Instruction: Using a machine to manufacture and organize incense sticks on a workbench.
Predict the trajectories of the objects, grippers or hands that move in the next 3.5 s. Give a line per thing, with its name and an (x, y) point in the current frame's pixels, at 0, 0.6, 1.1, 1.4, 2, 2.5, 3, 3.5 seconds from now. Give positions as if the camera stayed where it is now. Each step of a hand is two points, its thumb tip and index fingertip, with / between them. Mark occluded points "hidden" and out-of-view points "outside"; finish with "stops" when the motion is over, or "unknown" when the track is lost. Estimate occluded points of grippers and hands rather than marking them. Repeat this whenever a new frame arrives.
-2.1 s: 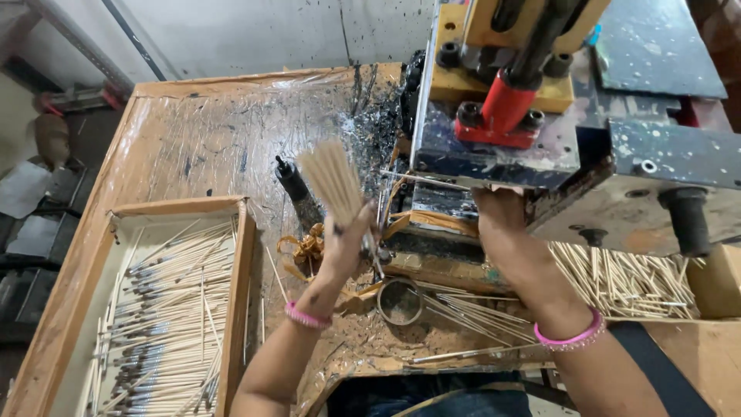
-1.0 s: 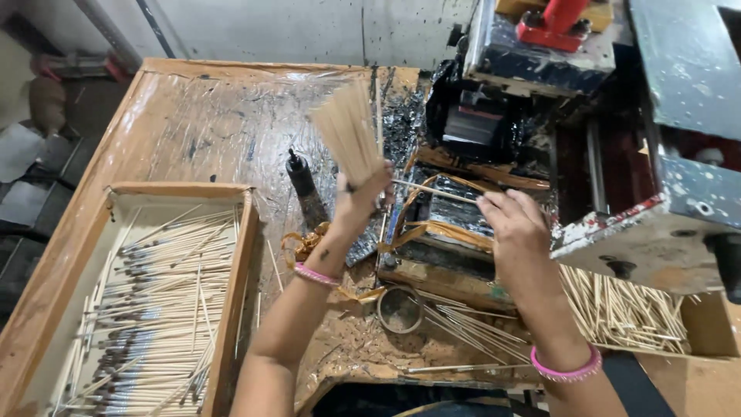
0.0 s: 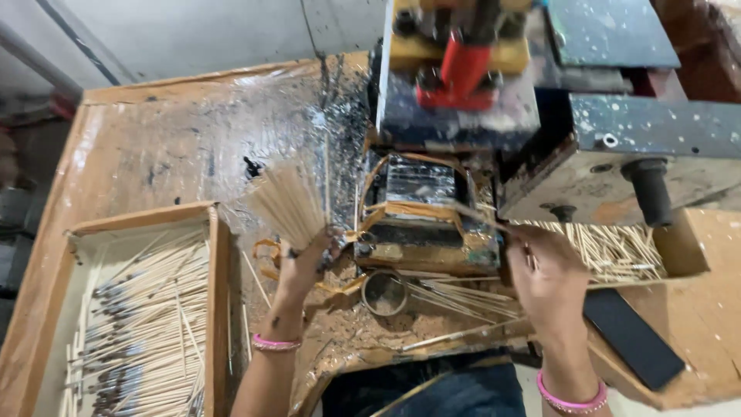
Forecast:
bundle of wooden brush sticks: (293, 208) (300, 171) (312, 140) (312, 137) (288, 220) (303, 188) (310, 128) (302, 136)
single wooden brush stick: (326, 185) (406, 209) (397, 177) (372, 172) hidden hidden hidden hidden
single wooden brush stick: hidden hidden hidden hidden (329, 194) (394, 229) (400, 169) (402, 171)
left hand: (327, 234)/(329, 225) (337, 203)/(339, 195) (345, 167)/(350, 159) (349, 165)/(350, 160) (324, 238)/(332, 240) (337, 219)/(343, 212) (349, 158)/(352, 152) (346, 170)/(350, 163)
right hand: (514, 240)/(513, 227) (445, 224)/(438, 211) (451, 201)/(443, 181) (456, 200)/(455, 178) (558, 257)/(560, 248) (450, 235)/(439, 224) (451, 193)/(442, 174) (456, 184)/(446, 169)

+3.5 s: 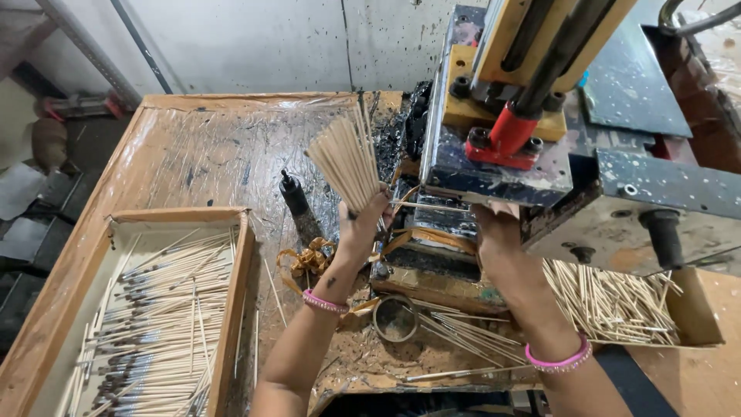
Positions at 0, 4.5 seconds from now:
right hand: (483, 226)/(475, 211) (675, 285)/outside

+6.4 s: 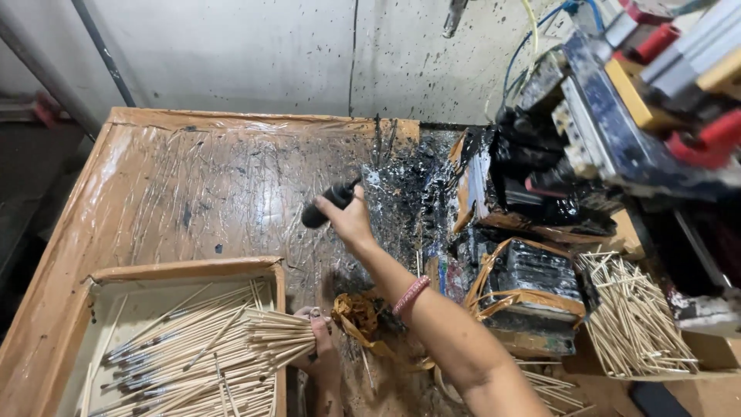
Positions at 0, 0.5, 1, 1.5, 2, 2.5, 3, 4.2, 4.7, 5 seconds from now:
bundle of wooden brush sticks: (284, 337) (269, 324) (272, 319) (272, 320) (273, 318) (276, 317) (277, 314) (275, 314) (265, 316) (262, 312)
black squeeze bottle: (329, 204) (430, 129) (461, 123) (458, 122) (456, 123) (455, 123) (445, 136) (469, 277) (490, 242) (495, 240)
left hand: (320, 319)/(307, 309) (315, 315)/(301, 313) (314, 310)/(309, 307) (315, 311)/(305, 306) (315, 309)/(308, 306) (317, 310)/(307, 305) (321, 306)/(312, 302) (310, 308)/(300, 304) (309, 306)/(277, 292) (309, 303)/(288, 288)
right hand: (319, 199)/(336, 194) (458, 112)/(438, 121) (497, 113)/(465, 116) (494, 112)/(466, 114) (492, 114)/(470, 115) (491, 114)/(465, 118) (470, 120)/(452, 125) (480, 283)/(464, 247) (519, 224)/(487, 223) (524, 217)/(489, 220)

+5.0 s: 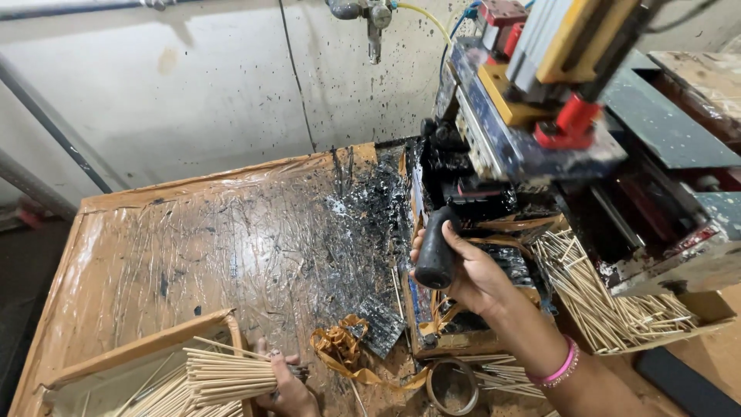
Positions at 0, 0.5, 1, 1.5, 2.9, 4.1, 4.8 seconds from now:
bundle of wooden brush sticks: (234, 376) (234, 376) (236, 381) (243, 374) outside outside (274, 411)
black squeeze bottle: (438, 249) (437, 257) (331, 303) (296, 306) stops
cardboard box of sticks: (614, 299) (614, 299) (614, 299) (614, 299) (726, 302) (666, 308) (611, 306)
left hand: (280, 355)/(257, 345) (278, 355)/(253, 349) (278, 357)/(255, 352) (283, 354)/(277, 352) outside (292, 414)/(293, 413) outside/(292, 416)
right hand: (448, 223)/(421, 233) (447, 230)/(417, 243) (321, 309)/(320, 291) (294, 317)/(289, 295) (650, 324)/(664, 331) (564, 240)/(566, 241) (542, 271)/(537, 268)

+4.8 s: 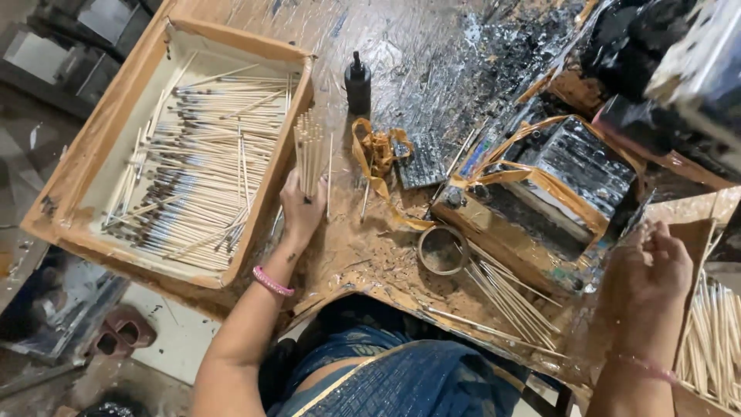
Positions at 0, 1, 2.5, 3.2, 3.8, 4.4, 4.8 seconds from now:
bundle of wooden brush sticks: (309, 156) (338, 188) (148, 98) (150, 99) (161, 119) (207, 166) (196, 171)
shallow tray of brush sticks: (197, 151) (197, 151) (234, 164) (215, 170) (206, 185) (160, 174) (149, 176)
cardboard box of sticks: (700, 319) outside hidden hidden hidden hidden hidden
small bunch of brush sticks: hidden hidden hidden hidden hidden (284, 247) (306, 248)
left hand: (322, 180)/(320, 171) (329, 219)/(314, 208) (156, 136)/(152, 133) (163, 137)/(158, 138) (161, 156)/(157, 151) (228, 205)/(225, 197) (222, 207)/(222, 200)
right hand: (659, 233)/(657, 227) (720, 365)/(564, 309) (294, 242)/(290, 223) (293, 249)/(289, 231) (310, 254)/(309, 254) (288, 261)/(294, 220) (317, 221)/(306, 220)

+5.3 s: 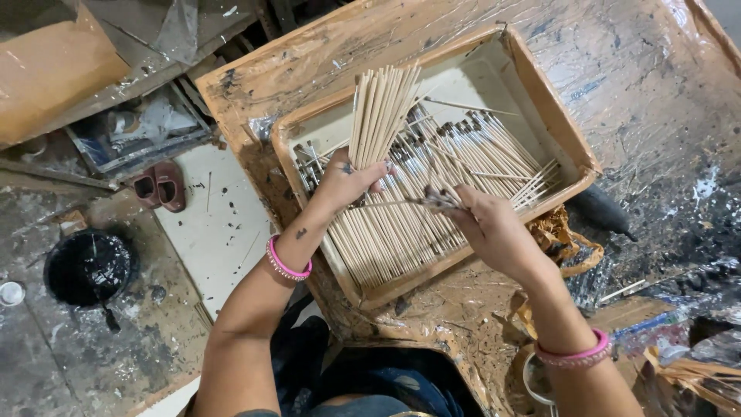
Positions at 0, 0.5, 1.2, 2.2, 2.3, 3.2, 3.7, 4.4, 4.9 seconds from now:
bundle of wooden brush sticks: (377, 119) (360, 105) (331, 98) (335, 98) (335, 100) (292, 97) (297, 92) (308, 92) (461, 242)
small bunch of brush sticks: (438, 202) (436, 149) (440, 155) (443, 155) (443, 155) hidden hidden hidden hidden
left hand: (387, 167)/(390, 163) (381, 155)/(385, 153) (366, 144)/(370, 140) (371, 143)/(376, 138) (370, 143)/(375, 138) (344, 132)/(348, 128) (342, 131)/(344, 125) (352, 130)/(354, 124) (428, 264)/(438, 248)
right hand: (454, 215)/(455, 216) (442, 190)/(432, 175) (441, 189)/(438, 170) (436, 172)/(444, 155) (435, 172)/(447, 152) (423, 220)/(395, 211) (437, 170)/(436, 165) (424, 218)/(425, 201) (496, 373)/(505, 357)

